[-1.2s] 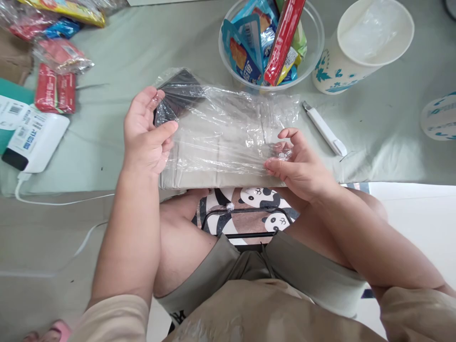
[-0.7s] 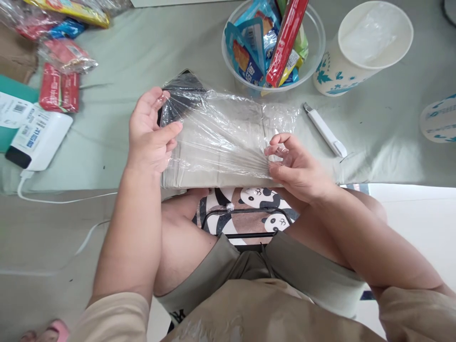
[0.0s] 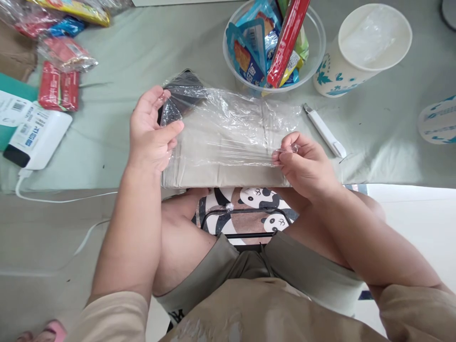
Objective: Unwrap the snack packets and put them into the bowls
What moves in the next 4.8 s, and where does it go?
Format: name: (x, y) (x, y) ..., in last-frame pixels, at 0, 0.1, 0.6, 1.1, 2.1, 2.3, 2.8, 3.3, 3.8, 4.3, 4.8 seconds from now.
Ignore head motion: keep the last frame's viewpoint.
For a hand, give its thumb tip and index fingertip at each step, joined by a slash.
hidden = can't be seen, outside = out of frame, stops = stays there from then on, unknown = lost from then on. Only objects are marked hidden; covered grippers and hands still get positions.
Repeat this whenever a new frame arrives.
clear plastic wrap sheet: (228, 128) (227, 128) (224, 127) (222, 130) (225, 131) (224, 131) (225, 129) (222, 127) (213, 122) (219, 122) (221, 142)
left hand: (184, 125)/(162, 90) (185, 125)/(163, 89) (183, 122)/(159, 91) (183, 124)/(160, 91) (184, 123)/(160, 91) (186, 122)/(159, 92) (186, 124)/(155, 92) (177, 124)/(147, 91) (172, 107)/(123, 82) (175, 115)/(130, 82) (173, 136)/(147, 88)
right hand: (271, 156)/(286, 150) (273, 153)/(291, 150) (271, 159)/(288, 146) (270, 164)/(276, 143) (268, 167)/(286, 136) (269, 165)/(284, 136) (285, 157)/(289, 138) (278, 158)/(290, 133) (280, 167)/(272, 139) (287, 144)/(294, 138) (280, 142)/(284, 118)

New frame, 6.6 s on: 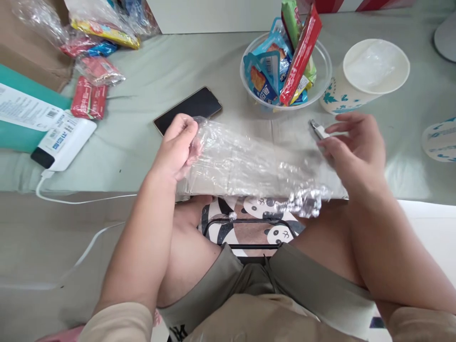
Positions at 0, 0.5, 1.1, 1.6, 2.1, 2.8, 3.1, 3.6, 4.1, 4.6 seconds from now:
clear plastic wrap sheet: (256, 166) (245, 172) (263, 149) (253, 139) (247, 171) (252, 172) (242, 178) (248, 159) (259, 139) (260, 158)
left hand: (204, 117)/(191, 128) (230, 121)/(226, 121) (270, 162)/(268, 150) (240, 152)/(243, 144) (239, 154)/(240, 160) (233, 147)/(235, 143) (225, 155)/(238, 150) (230, 140)/(231, 119) (243, 149)/(236, 127) (231, 144)/(231, 143)
right hand: (325, 140)/(337, 121) (255, 177)/(259, 169) (274, 143)/(288, 149) (265, 157)/(259, 146) (266, 159)/(266, 154) (269, 171)/(268, 175) (285, 170)/(274, 172) (268, 159)/(268, 146) (271, 148)/(270, 143) (287, 144)/(281, 149)

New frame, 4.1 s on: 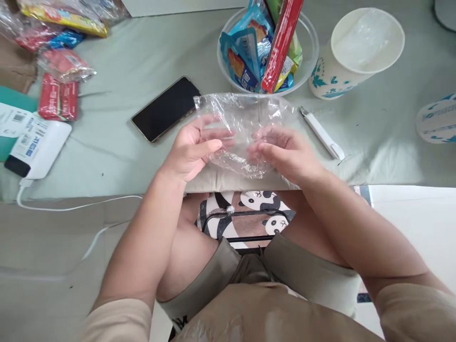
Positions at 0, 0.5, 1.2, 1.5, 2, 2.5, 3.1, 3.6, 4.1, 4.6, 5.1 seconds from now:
clear plastic wrap sheet: (242, 133) (246, 153) (242, 158) (248, 151) (254, 152) (354, 86) hidden hidden hidden hidden hidden
clear plastic wrap sheet: (71, 67) (71, 67) (71, 67) (71, 67) (71, 67) (71, 67) (71, 67) (71, 67) (71, 67) (66, 71) (108, 55)
small pink pastry packet: (65, 64) (65, 64) (65, 64) (65, 64) (65, 64) (65, 64) (65, 64) (65, 64) (65, 64) (70, 72) (114, 61)
left hand: (226, 145)/(219, 121) (212, 140)/(214, 139) (224, 146)/(219, 123) (248, 165)/(252, 145) (253, 160)/(247, 141) (250, 125)/(249, 133) (241, 116)/(239, 131) (131, 66)/(168, 100) (45, 116)/(55, 120) (68, 123)/(68, 135) (60, 101)/(76, 120)
right hand: (254, 142)/(255, 136) (270, 137)/(266, 142) (246, 167)/(245, 137) unknown

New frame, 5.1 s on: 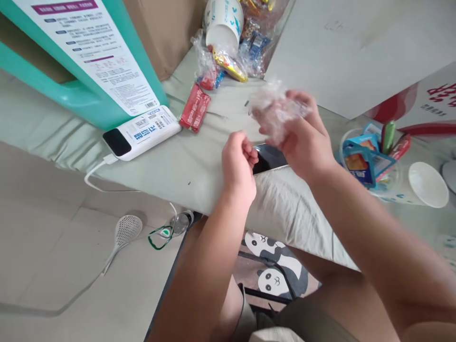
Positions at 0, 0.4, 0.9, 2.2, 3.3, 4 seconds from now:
clear plastic wrap sheet: (276, 109) (340, 198) (340, 209) (339, 203) (330, 207) (319, 204)
small pink pastry packet: (276, 114) (339, 201) (336, 210) (335, 204) (328, 209) (319, 211)
white utility knife: (382, 224) (382, 224) (379, 223) (356, 237) (398, 224) (398, 224)
left hand: (244, 127)/(245, 144) (348, 201)/(341, 174) (339, 232)/(350, 206) (344, 210)/(336, 203) (325, 209)/(339, 202) (314, 176)/(311, 183)
right hand: (279, 126)/(278, 102) (351, 224)/(355, 204) (374, 232)/(374, 222) (352, 250)/(338, 252) (343, 233)/(341, 215) (352, 232)/(344, 227)

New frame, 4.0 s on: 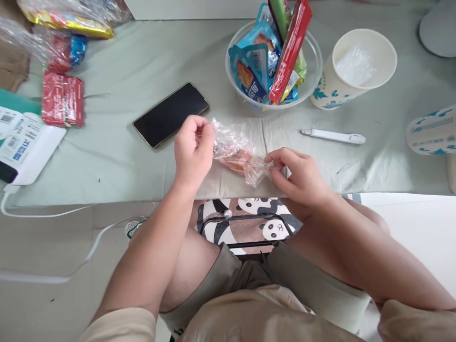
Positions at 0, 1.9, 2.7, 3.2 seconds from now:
clear plastic wrap sheet: (237, 152) (245, 150) (246, 163) (237, 163)
small pink pastry packet: (239, 160) (260, 155) (260, 158) (266, 161)
left hand: (210, 124)/(211, 134) (218, 142)/(197, 159) (235, 147)/(231, 158) (213, 141)/(206, 136)
right hand: (274, 168)/(265, 166) (261, 162)/(254, 141) (261, 172)/(261, 140) (267, 172)/(261, 139)

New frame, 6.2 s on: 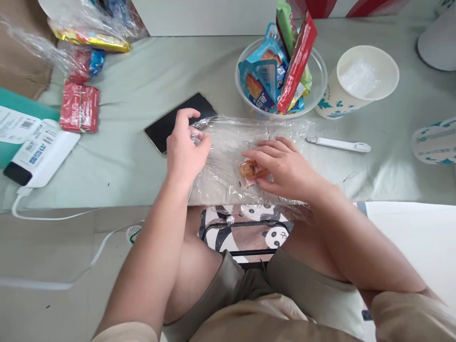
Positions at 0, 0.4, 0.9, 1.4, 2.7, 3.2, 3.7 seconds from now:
clear plastic wrap sheet: (239, 161) (243, 170) (262, 171) (270, 172) (231, 161) (239, 161) (241, 171)
small pink pastry packet: (252, 171) (266, 164) (383, 34) (301, 74) (311, 67) stops
left hand: (203, 137)/(199, 118) (204, 139)/(201, 117) (211, 134)/(209, 115) (211, 134)/(210, 114) (179, 112)/(154, 100) (172, 114)/(147, 101) (192, 116)/(192, 135)
right hand: (257, 174)/(240, 157) (269, 164)/(263, 157) (396, 37)/(404, 20) (305, 82)/(295, 78) (281, 158)/(290, 141) (304, 152)/(312, 134) (286, 159)/(289, 157)

